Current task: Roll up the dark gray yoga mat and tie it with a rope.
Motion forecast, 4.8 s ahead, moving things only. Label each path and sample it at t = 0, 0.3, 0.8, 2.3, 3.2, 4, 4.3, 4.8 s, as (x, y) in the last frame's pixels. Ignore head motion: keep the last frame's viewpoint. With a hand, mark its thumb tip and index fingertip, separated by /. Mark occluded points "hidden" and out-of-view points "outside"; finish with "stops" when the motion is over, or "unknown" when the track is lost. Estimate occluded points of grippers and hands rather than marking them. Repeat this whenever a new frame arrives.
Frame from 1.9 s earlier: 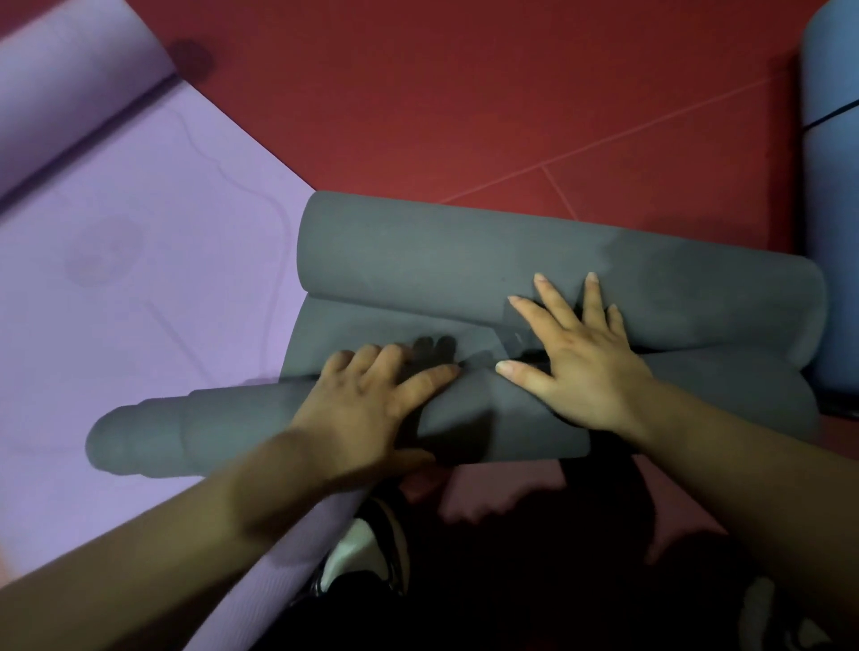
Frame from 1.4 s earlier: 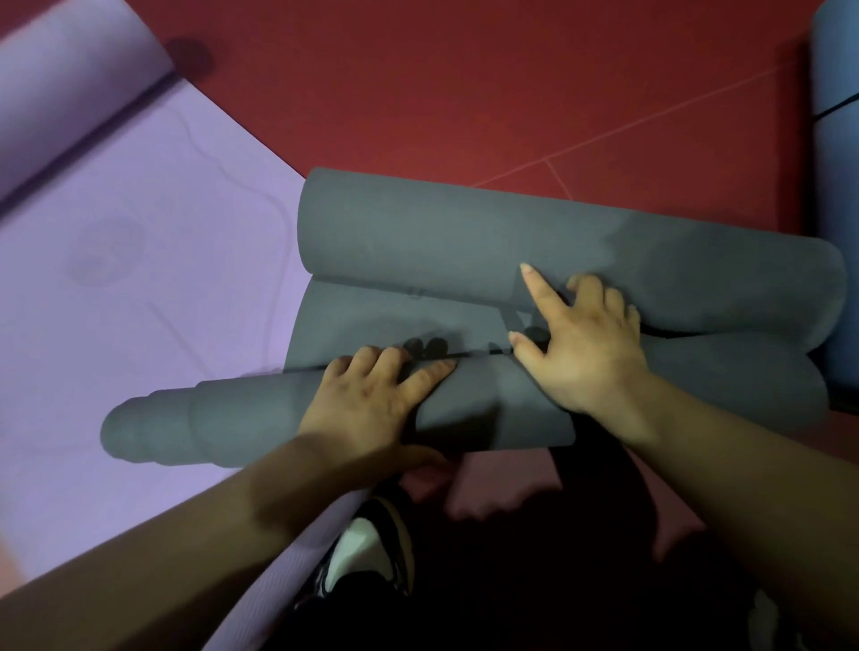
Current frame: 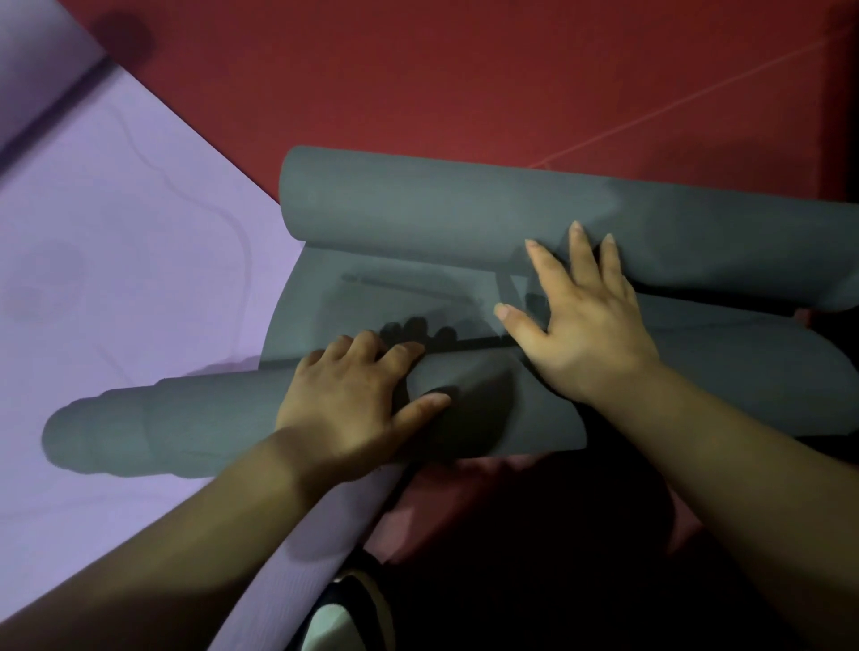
dark gray yoga mat: (467, 336) (461, 310) (468, 286) (479, 271) (481, 391) (482, 354) (484, 341) (491, 312)
left hand: (444, 389)/(418, 342) (456, 394)/(414, 337) (456, 327)/(420, 296) (444, 358)/(452, 238) (444, 477)/(439, 348) (447, 369)/(408, 293) (471, 401)/(438, 309) (462, 331)/(423, 223)
right hand: (503, 304)/(537, 236) (505, 259)/(541, 199) (516, 248)/(545, 189) (539, 365)/(521, 248) (508, 394)/(540, 300) (513, 319)/(555, 233) (514, 284)/(555, 204) (546, 298)/(577, 220)

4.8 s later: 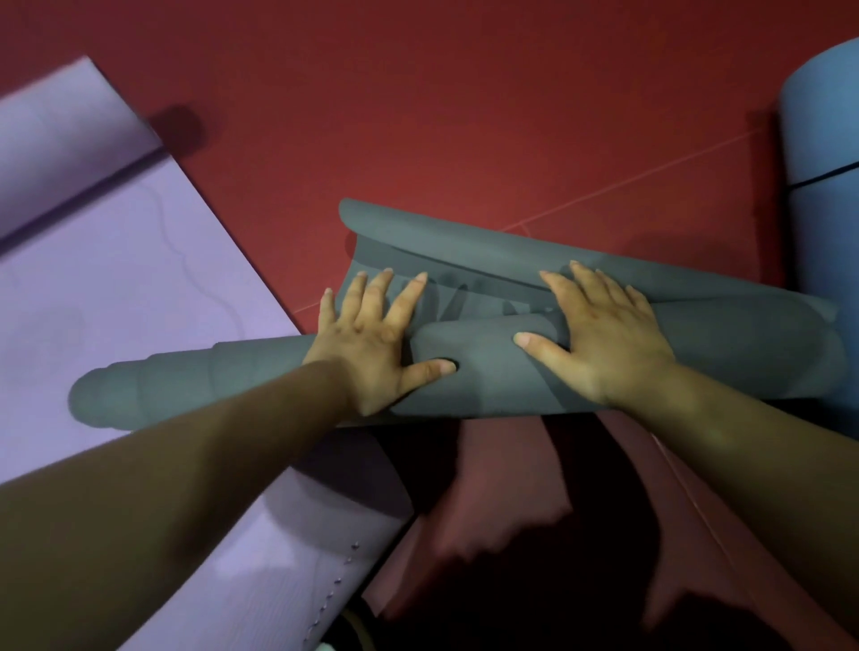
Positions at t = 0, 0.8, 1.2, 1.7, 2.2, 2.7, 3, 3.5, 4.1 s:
dark gray yoga mat: (476, 346) (489, 321) (493, 330) (490, 315) (495, 300) (494, 290) (495, 274) (502, 264) (504, 280)
left hand: (451, 362)/(418, 270) (488, 356)/(465, 291) (485, 372)/(464, 314) (483, 324)/(458, 254) (479, 263)/(456, 195) (485, 293)/(448, 248) (482, 245)/(449, 189) (485, 229)/(465, 180) (495, 224)/(461, 203)
right hand: (524, 333)/(549, 270) (508, 282)/(546, 226) (534, 261)/(566, 204) (532, 249)/(583, 178) (536, 255)/(590, 193) (539, 230)/(572, 184) (538, 231)/(566, 193) (553, 242)/(584, 199) (558, 299)/(612, 235)

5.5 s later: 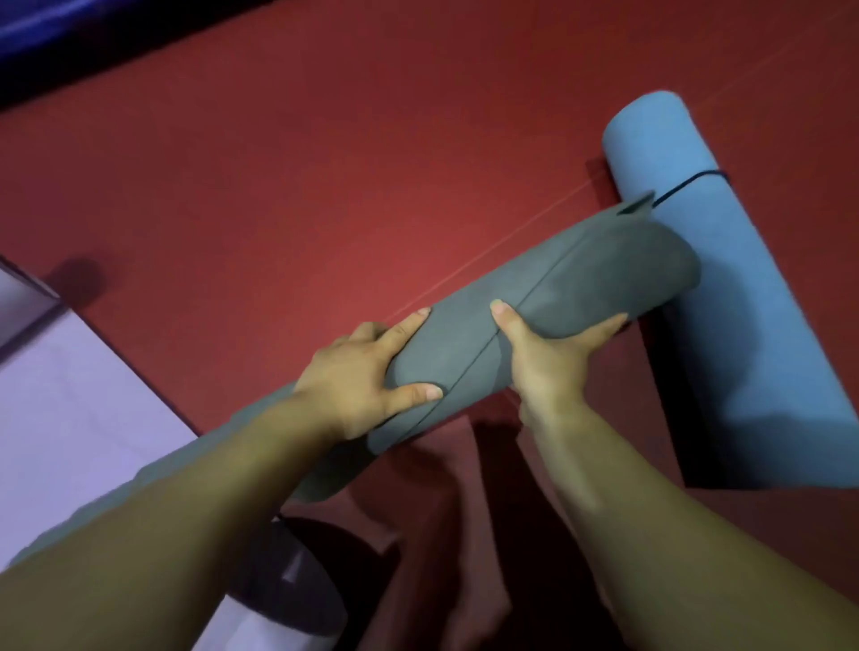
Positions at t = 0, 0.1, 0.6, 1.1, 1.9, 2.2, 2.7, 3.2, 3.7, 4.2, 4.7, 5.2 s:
dark gray yoga mat: (436, 362) (458, 314) hidden hidden hidden hidden hidden hidden hidden hidden hidden hidden
left hand: (441, 394)/(426, 305) (448, 367)/(426, 252) unknown
right hand: (498, 307)/(620, 317) (499, 258)/(644, 250) unknown

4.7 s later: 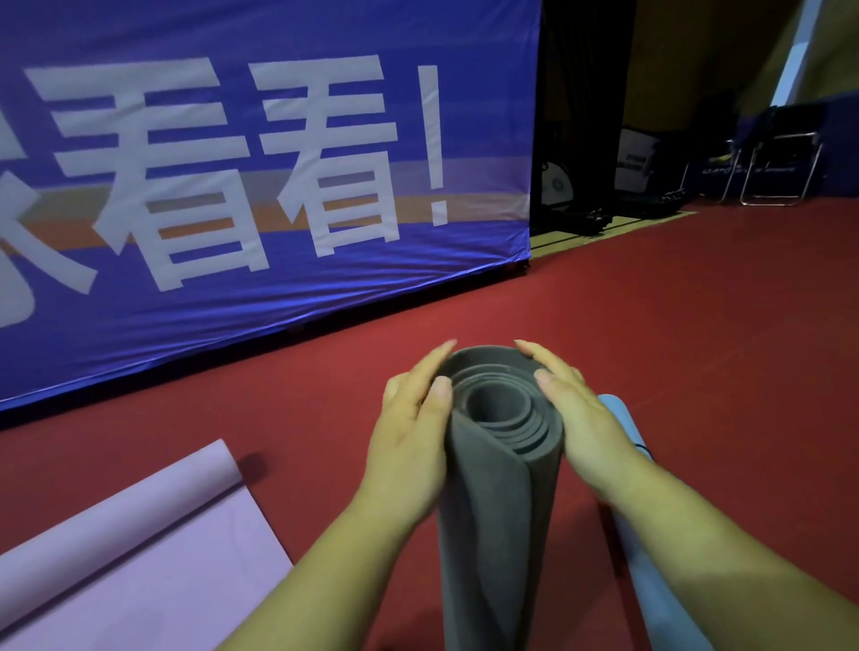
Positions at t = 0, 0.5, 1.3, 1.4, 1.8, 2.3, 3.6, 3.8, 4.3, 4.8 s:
dark gray yoga mat: (494, 503) (488, 515) (493, 516) (496, 515) (628, 575) outside (798, 644) (627, 582) (489, 552) (474, 570)
black rope loop: hidden hidden hidden hidden hidden outside outside (800, 492) (502, 390) (447, 415)
left hand: (448, 381)/(465, 348) (447, 415)/(447, 387) (441, 396)/(461, 374) (454, 392)/(473, 370) (730, 534)/(680, 408) outside outside/(808, 493) (669, 525)/(605, 440) (459, 464)/(415, 345) (451, 520)/(448, 367)
right hand: (533, 371)/(511, 339) (524, 376)/(498, 362) (521, 380)/(514, 353) (530, 369)/(524, 347) (726, 395)/(684, 394) outside outside (683, 412)/(679, 411) (516, 394)/(510, 385) (512, 417)/(500, 415)

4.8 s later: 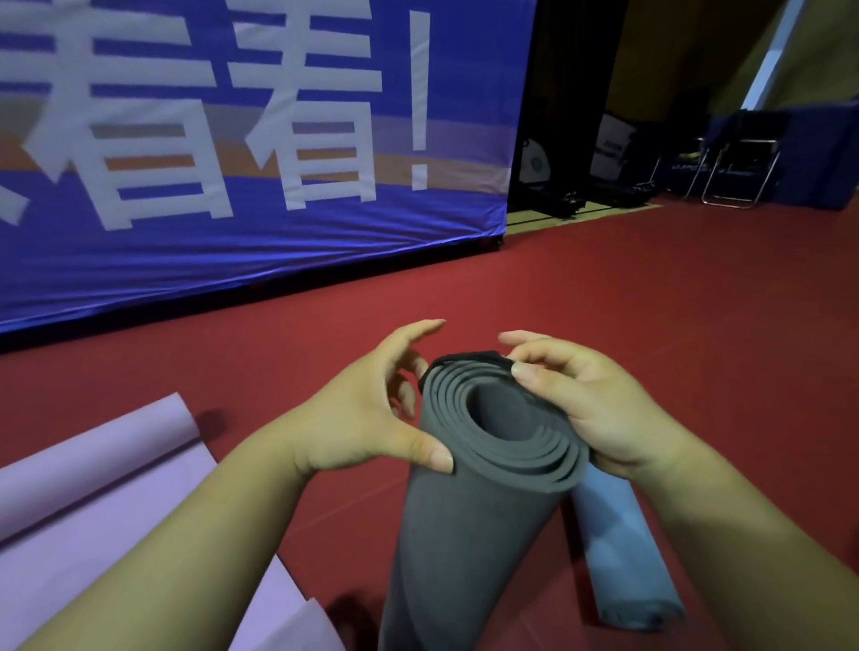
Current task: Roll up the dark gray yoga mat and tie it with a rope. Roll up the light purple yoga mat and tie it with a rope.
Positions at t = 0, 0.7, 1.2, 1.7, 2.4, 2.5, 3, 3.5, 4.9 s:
dark gray yoga mat: (470, 517) (483, 504) (459, 465) (417, 440) (394, 426) (395, 429) (435, 432) (480, 471) (437, 576)
light purple yoga mat: (94, 530) (94, 530) (94, 530) (94, 530) (94, 530) (94, 530) (94, 530) (94, 530) outside
black rope loop: (467, 358) (487, 357) (474, 346) (413, 385) (389, 430) (390, 439) (432, 410) (484, 426) hidden
left hand: (450, 468)/(449, 321) (498, 489)/(462, 307) (453, 413)/(412, 296) (414, 440)/(370, 332) (383, 485)/(351, 396) (386, 481)/(350, 395) (419, 474)/(405, 407) (440, 546)/(433, 500) outside
right hand: (514, 372)/(503, 370) (527, 344)/(526, 340) (544, 334)/(555, 317) (488, 361)/(482, 349) (441, 417)/(437, 405) (435, 417)/(431, 404) (446, 465)/(452, 423) (480, 549)/(482, 506) outside

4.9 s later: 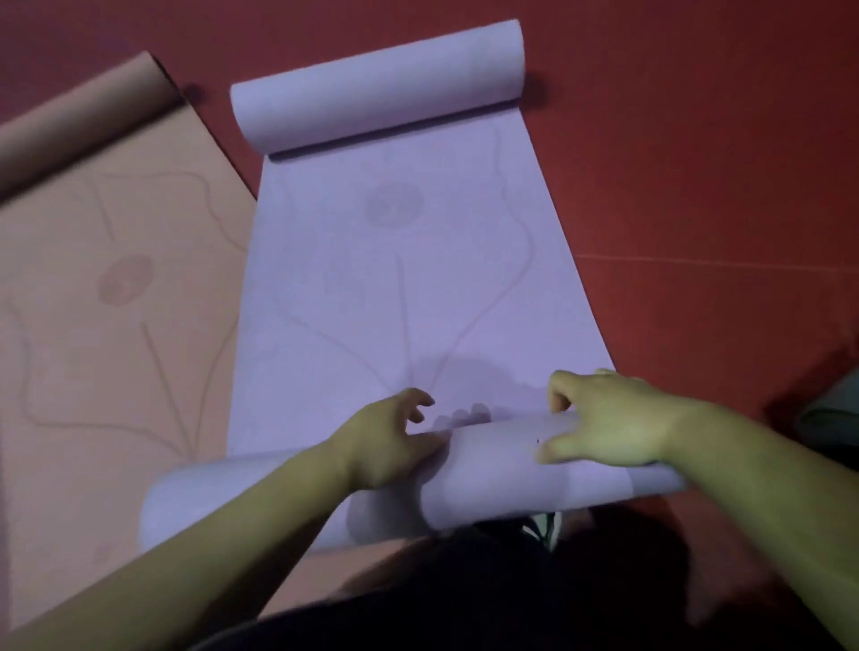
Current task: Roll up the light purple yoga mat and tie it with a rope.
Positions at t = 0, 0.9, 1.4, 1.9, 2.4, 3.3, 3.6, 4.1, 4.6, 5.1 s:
light purple yoga mat: (409, 302) (406, 326) (409, 382) (407, 402) (408, 411) (420, 414) (419, 413) (414, 408) (413, 408) (417, 400)
left hand: (443, 427)/(432, 400) (368, 495)/(372, 460) (370, 555)/(381, 522) (372, 587)/(382, 531) (391, 593)/(397, 557) (400, 576)/(398, 510) (399, 597)/(389, 527) (398, 599)/(397, 515) (401, 621)/(386, 554) (395, 570)/(395, 528)
right hand: (540, 449)/(558, 413) (544, 515)/(545, 468) unknown

